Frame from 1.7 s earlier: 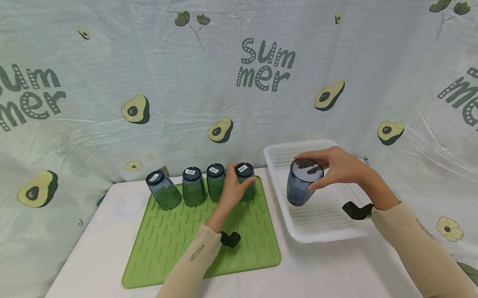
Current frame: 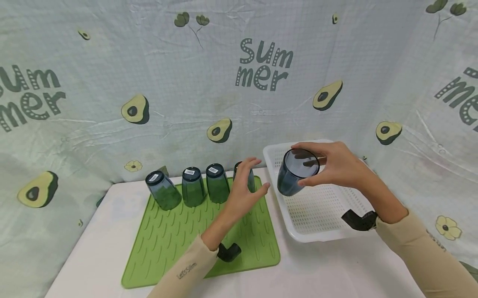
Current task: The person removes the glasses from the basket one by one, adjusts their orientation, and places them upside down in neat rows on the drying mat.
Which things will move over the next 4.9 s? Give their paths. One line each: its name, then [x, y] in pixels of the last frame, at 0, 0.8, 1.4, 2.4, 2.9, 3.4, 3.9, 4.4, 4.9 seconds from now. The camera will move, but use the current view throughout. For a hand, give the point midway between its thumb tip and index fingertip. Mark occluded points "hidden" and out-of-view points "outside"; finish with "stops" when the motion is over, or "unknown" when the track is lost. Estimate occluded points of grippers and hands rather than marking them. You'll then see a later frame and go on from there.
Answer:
translucent blue glass: [295, 171] [285, 170] [281, 175] [272, 174] [269, 176] [263, 175] [263, 176] [260, 178] [247, 179]
left hand: [262, 172] [264, 183] [264, 190] [247, 180] [238, 171] [239, 168] [242, 168] [241, 166] [233, 168]
right hand: [292, 167] [285, 165] [284, 168] [287, 170] [281, 178] [274, 181] [273, 183] [269, 186] [278, 191]

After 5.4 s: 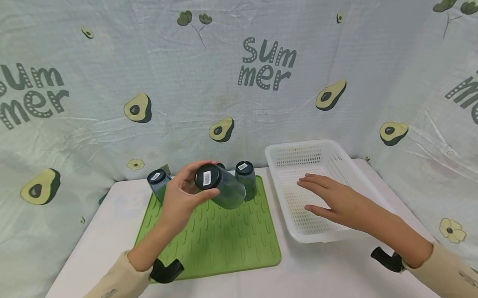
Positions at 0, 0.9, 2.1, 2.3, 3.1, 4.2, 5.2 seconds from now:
translucent blue glass: [221, 185] [181, 193] [154, 210] stops
left hand: [211, 177] [171, 181] [147, 198] [145, 200] [148, 199] [146, 193] [147, 193]
right hand: [299, 196] [313, 201] [320, 203] [318, 202] [303, 212] [297, 211] [289, 207]

